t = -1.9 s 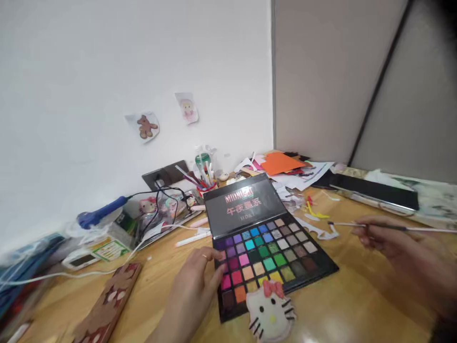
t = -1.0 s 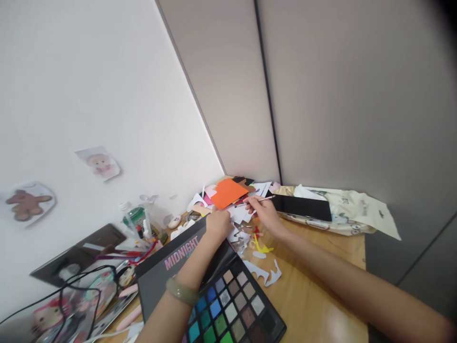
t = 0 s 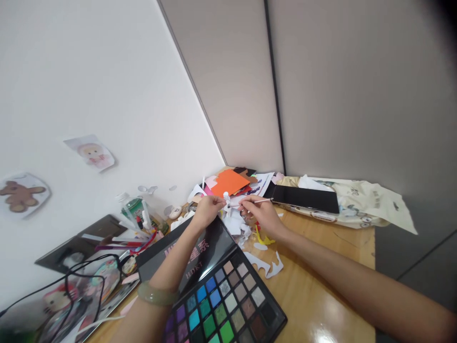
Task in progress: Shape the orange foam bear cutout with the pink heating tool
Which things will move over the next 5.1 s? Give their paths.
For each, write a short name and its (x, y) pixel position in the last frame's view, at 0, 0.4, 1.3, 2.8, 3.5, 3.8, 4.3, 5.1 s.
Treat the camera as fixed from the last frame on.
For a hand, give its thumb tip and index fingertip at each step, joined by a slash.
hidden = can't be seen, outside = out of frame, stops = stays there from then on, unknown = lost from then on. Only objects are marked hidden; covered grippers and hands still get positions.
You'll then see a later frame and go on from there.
thin pink makeup brush: (256, 201) (246, 214) (259, 197) (252, 202) stops
left hand: (226, 203)/(226, 207) (224, 201)/(226, 202) (233, 205)/(235, 202) (230, 207)/(230, 204) (225, 202)/(224, 200) (228, 203)/(228, 202) (229, 204)/(230, 201) (228, 205)/(229, 205)
right hand: (245, 202)/(239, 205) (240, 215)/(233, 213) (250, 198)/(248, 199) (244, 204)/(241, 204) (241, 205)/(238, 205) (242, 205)/(239, 204) stops

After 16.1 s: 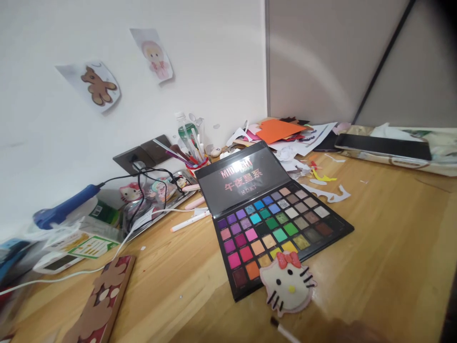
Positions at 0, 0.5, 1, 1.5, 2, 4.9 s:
thin pink makeup brush: hidden (372, 248) (322, 298) (316, 304) (315, 305) hidden

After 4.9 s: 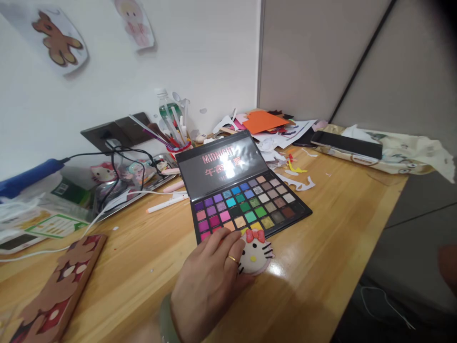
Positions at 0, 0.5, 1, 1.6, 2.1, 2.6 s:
left hand: (252, 275)/(248, 243) (332, 277)/(308, 209) (354, 248)/(363, 236) (184, 170)/(176, 163) unknown

